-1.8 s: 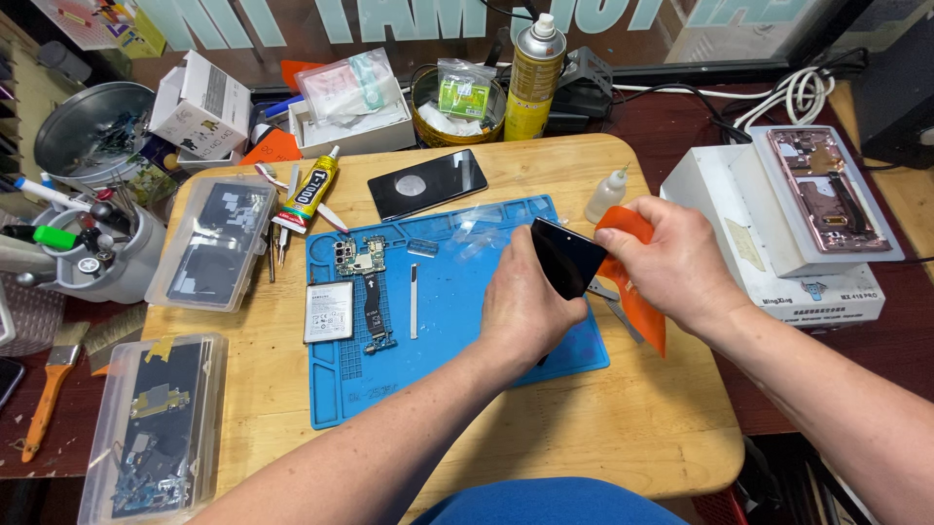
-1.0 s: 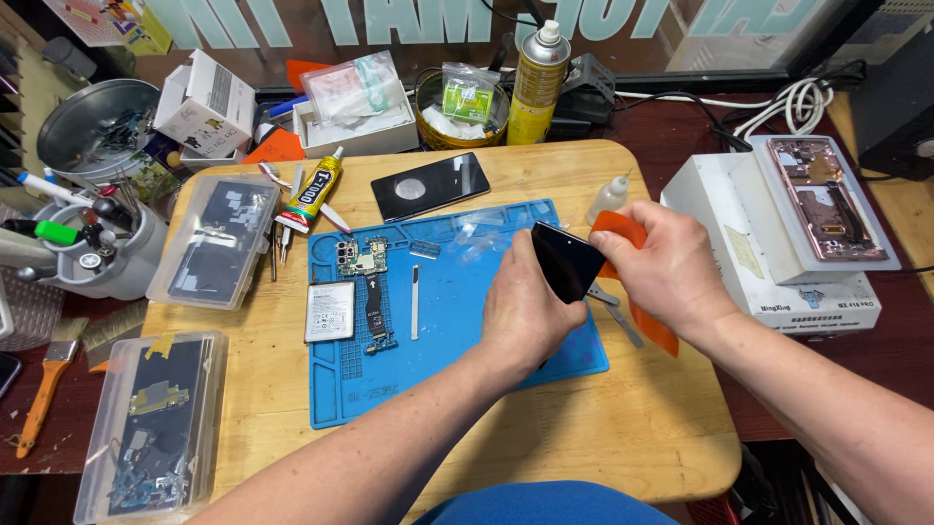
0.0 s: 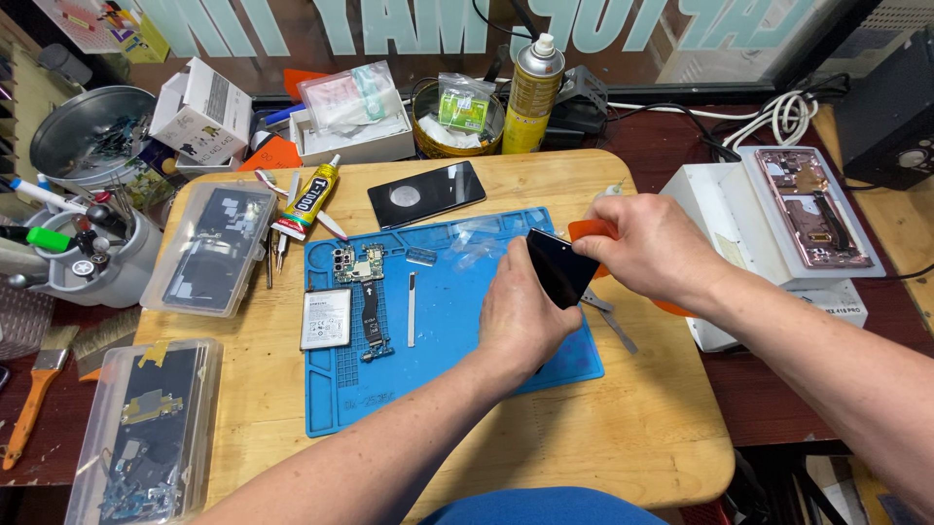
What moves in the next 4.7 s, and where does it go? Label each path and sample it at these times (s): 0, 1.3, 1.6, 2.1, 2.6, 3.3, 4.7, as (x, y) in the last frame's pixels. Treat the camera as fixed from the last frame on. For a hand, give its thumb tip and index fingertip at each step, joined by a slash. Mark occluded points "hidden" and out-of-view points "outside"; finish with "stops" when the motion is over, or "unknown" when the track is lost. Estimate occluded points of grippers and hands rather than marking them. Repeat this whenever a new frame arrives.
black smartphone with display: (556, 280) (554, 279) (558, 277) (561, 276) (557, 277) (557, 277) (525, 321)
orange plastic sheet: (613, 257) (609, 256) (610, 251) (615, 259) (607, 252) (605, 250) (626, 310)
left hand: (573, 308)/(530, 247) (575, 310)/(528, 244) (572, 309)/(528, 244) (573, 305)/(531, 253) (575, 306)/(529, 246) (574, 308)/(528, 244) (543, 346)/(515, 300)
right hand: (582, 247)/(586, 237) (574, 239)/(585, 234) (578, 236)/(590, 233) (579, 227)/(588, 228) (575, 240)/(592, 234) (572, 238)/(586, 231) (612, 198)/(626, 183)

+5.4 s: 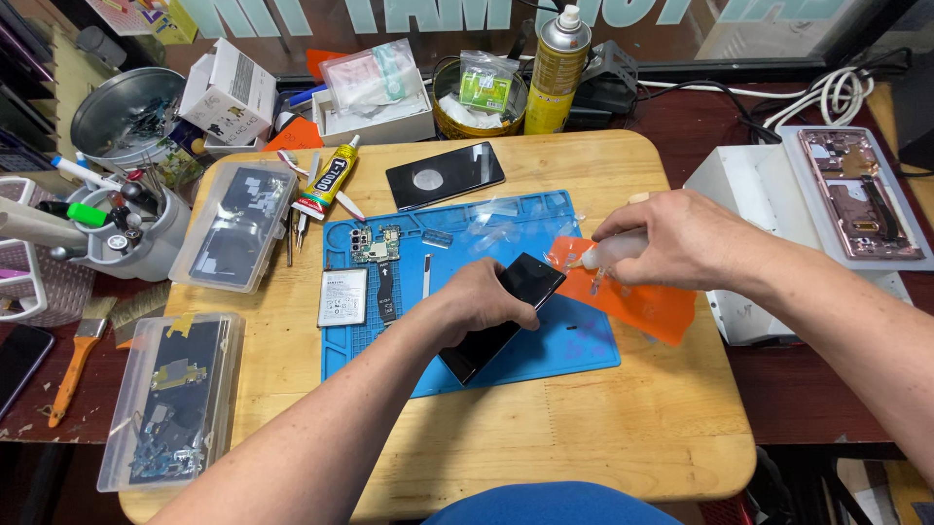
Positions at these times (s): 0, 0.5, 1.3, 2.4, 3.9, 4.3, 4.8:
black smartphone with display: (506, 312) (506, 315) (524, 265) (565, 248) (575, 243) (572, 246) (566, 243)
orange plastic sheet: (625, 295) (628, 298) (611, 252) (627, 221) (639, 274) (636, 276) (617, 244)
small clear squeeze bottle: (617, 249) (607, 253) (643, 189) (644, 177) stops
left hand: (534, 329)/(512, 297) (532, 331)/(510, 294) (530, 300)/(500, 237) (589, 276)/(531, 179) (601, 277)/(561, 221) (601, 283)/(556, 221) (599, 282)/(550, 224)
right hand: (608, 273)/(602, 239) (602, 277)/(597, 244) (629, 202)/(652, 176) (614, 234)/(618, 217) (600, 232)/(612, 216) (593, 227)/(606, 221) (588, 226)/(597, 211)

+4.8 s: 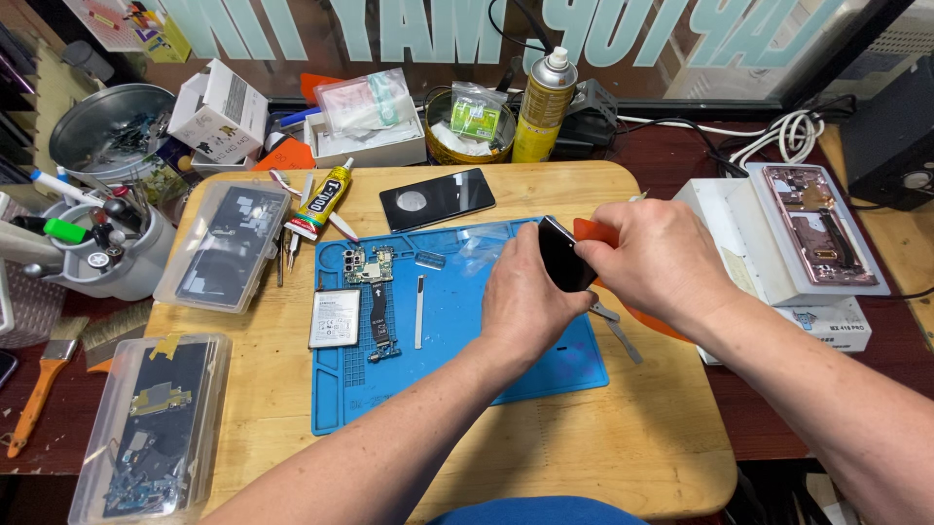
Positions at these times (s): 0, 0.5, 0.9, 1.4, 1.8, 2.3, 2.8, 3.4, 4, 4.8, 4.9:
black smartphone with display: (560, 264) (561, 262) (559, 261) (552, 258) (550, 258) (554, 261) (546, 264) (550, 259) (546, 260) (564, 287) (562, 287)
orange plastic sheet: (610, 265) (612, 255) (624, 270) (582, 229) (575, 223) (599, 248) (567, 223) (623, 273) (618, 269) (643, 289) (641, 292)
left hand: (593, 302)/(545, 246) (594, 299)/(543, 242) (586, 296)/(545, 242) (587, 293)/(538, 242) (586, 291)/(533, 241) (586, 296)/(537, 246) (584, 295)/(531, 243) (586, 297)/(529, 244) (586, 293)/(527, 248) (560, 229)/(539, 257) (557, 225)/(541, 254)
right hand: (583, 249)/(591, 235) (583, 241)/(599, 240) (575, 244)/(590, 230) (568, 240)/(581, 234) (564, 231)/(580, 228) (567, 244)/(579, 234) (559, 235)/(570, 225) (584, 254)/(590, 235) (567, 241)/(583, 224) (630, 254)/(630, 250) (638, 250)/(634, 246)

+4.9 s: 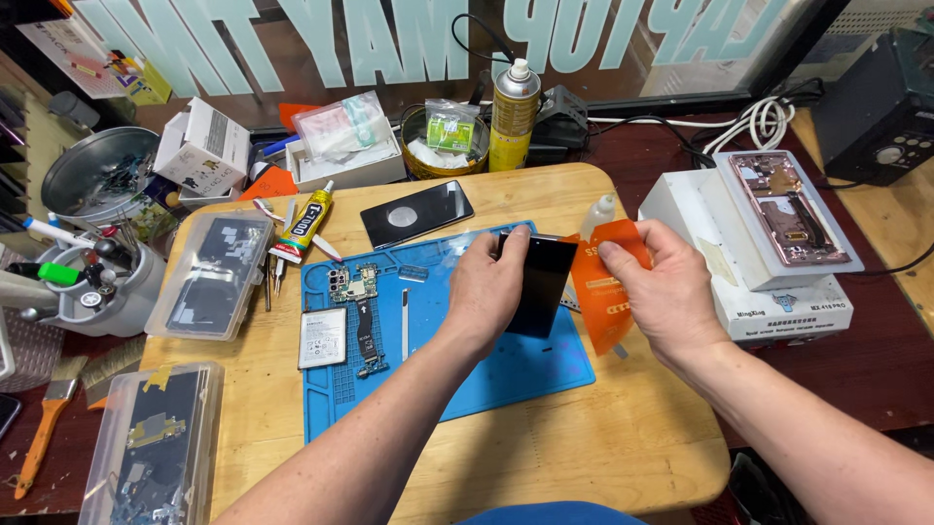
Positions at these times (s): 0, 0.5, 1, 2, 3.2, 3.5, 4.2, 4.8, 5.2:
black smartphone with display: (536, 286) (541, 284) (556, 283) (516, 337) (508, 327) stops
orange plastic sheet: (609, 284) (611, 275) (556, 203) (481, 285) (488, 275) (491, 268) (488, 271) (483, 274) (480, 273)
left hand: (524, 226)/(514, 255) (532, 228)/(539, 247) (497, 246)/(525, 248) (443, 317)/(447, 314) (446, 306)/(451, 309) (449, 303)/(454, 304) (447, 304)/(451, 308) stops
right hand: (602, 243)/(598, 240) (591, 238)/(593, 229) (559, 243)/(561, 208) (522, 306)/(527, 293) (520, 296)/(519, 287) (512, 295)/(515, 283) (510, 292)/(513, 281) (510, 293)/(509, 282) (504, 296)/(507, 286)

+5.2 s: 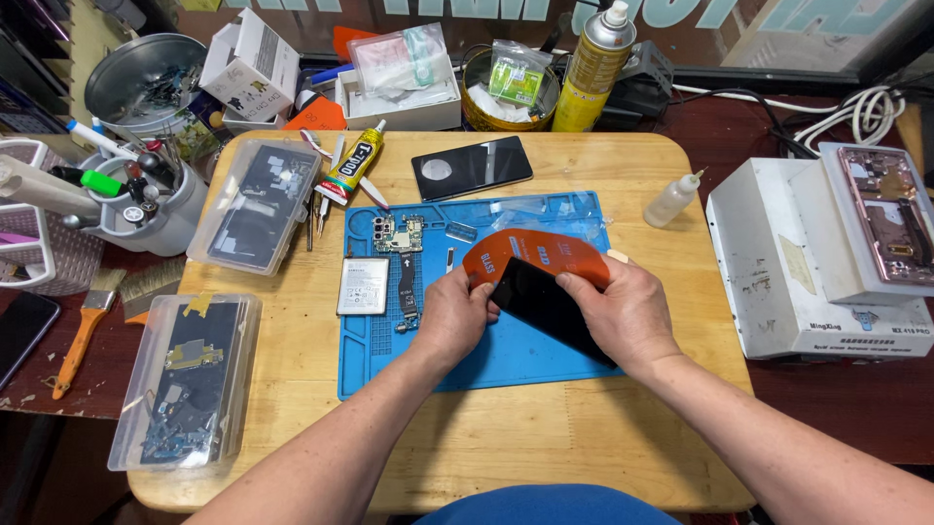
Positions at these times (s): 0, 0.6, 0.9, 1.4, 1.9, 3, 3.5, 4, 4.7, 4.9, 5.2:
black smartphone with display: (552, 311) (554, 309) (552, 311) (556, 317) (571, 287) (570, 303) (579, 303) (577, 295) stops
orange plastic sheet: (537, 251) (538, 248) (539, 251) (542, 251) (553, 242) (554, 248) (557, 247) (555, 238) (551, 247) (551, 244) (556, 240)
left hand: (490, 283)/(496, 289) (489, 282)/(495, 291) (492, 285)/(496, 293) (496, 289)/(495, 294) (521, 270)/(513, 257) (512, 277)/(511, 273) (519, 277)/(515, 271) (514, 277)/(514, 273) (513, 279)/(513, 281) (516, 281)/(517, 281) (517, 274)/(520, 278)
right hand: (563, 280)/(566, 270) (562, 277)/(565, 266) (568, 280)/(569, 271) (566, 287)/(571, 268) (584, 275)/(591, 258) (585, 282)/(586, 270) (590, 276)/(592, 259) (589, 266)/(592, 256) (582, 278)/(598, 279) (582, 277)/(595, 273) (588, 270)/(594, 265)

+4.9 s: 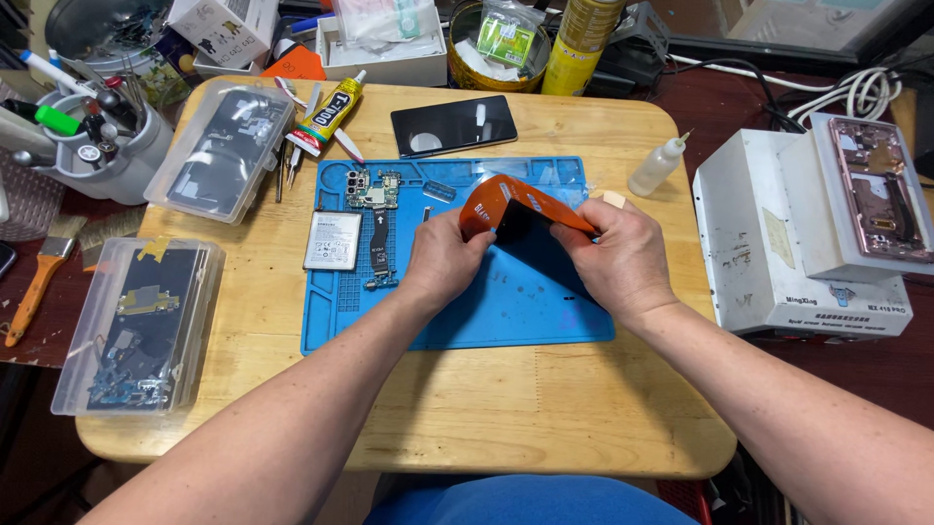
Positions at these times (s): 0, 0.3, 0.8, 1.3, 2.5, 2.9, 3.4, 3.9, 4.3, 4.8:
black smartphone with display: (546, 251) (542, 250) (543, 249) (541, 251) (542, 253) (556, 234) (538, 233) (515, 231) (505, 215) (511, 222)
orange plastic sheet: (524, 197) (530, 193) (534, 191) (535, 194) (533, 197) (563, 151) (570, 150) (577, 195) (575, 211) (585, 222)
small clear squeeze bottle: (655, 168) (655, 168) (655, 168) (655, 168) (655, 168) (655, 168) (655, 168) (655, 168) (689, 138) (623, 189)
left hand: (487, 235)/(488, 236) (488, 228)/(491, 233) (484, 228)/(489, 235) (481, 233)/(484, 231) (472, 240)/(479, 236) (489, 211)/(451, 196) (579, 239)/(519, 182) (545, 264)/(485, 161) (531, 278)/(485, 169) (535, 286)/(494, 167)
right hand: (553, 231)/(566, 228) (559, 223)/(566, 220) (564, 221)/(573, 218) (560, 223)/(566, 216) (557, 227)/(568, 222) (581, 200)/(582, 191) (590, 210)/(576, 209) (650, 184)/(698, 152) (670, 146)/(694, 114) (615, 199)/(626, 163)

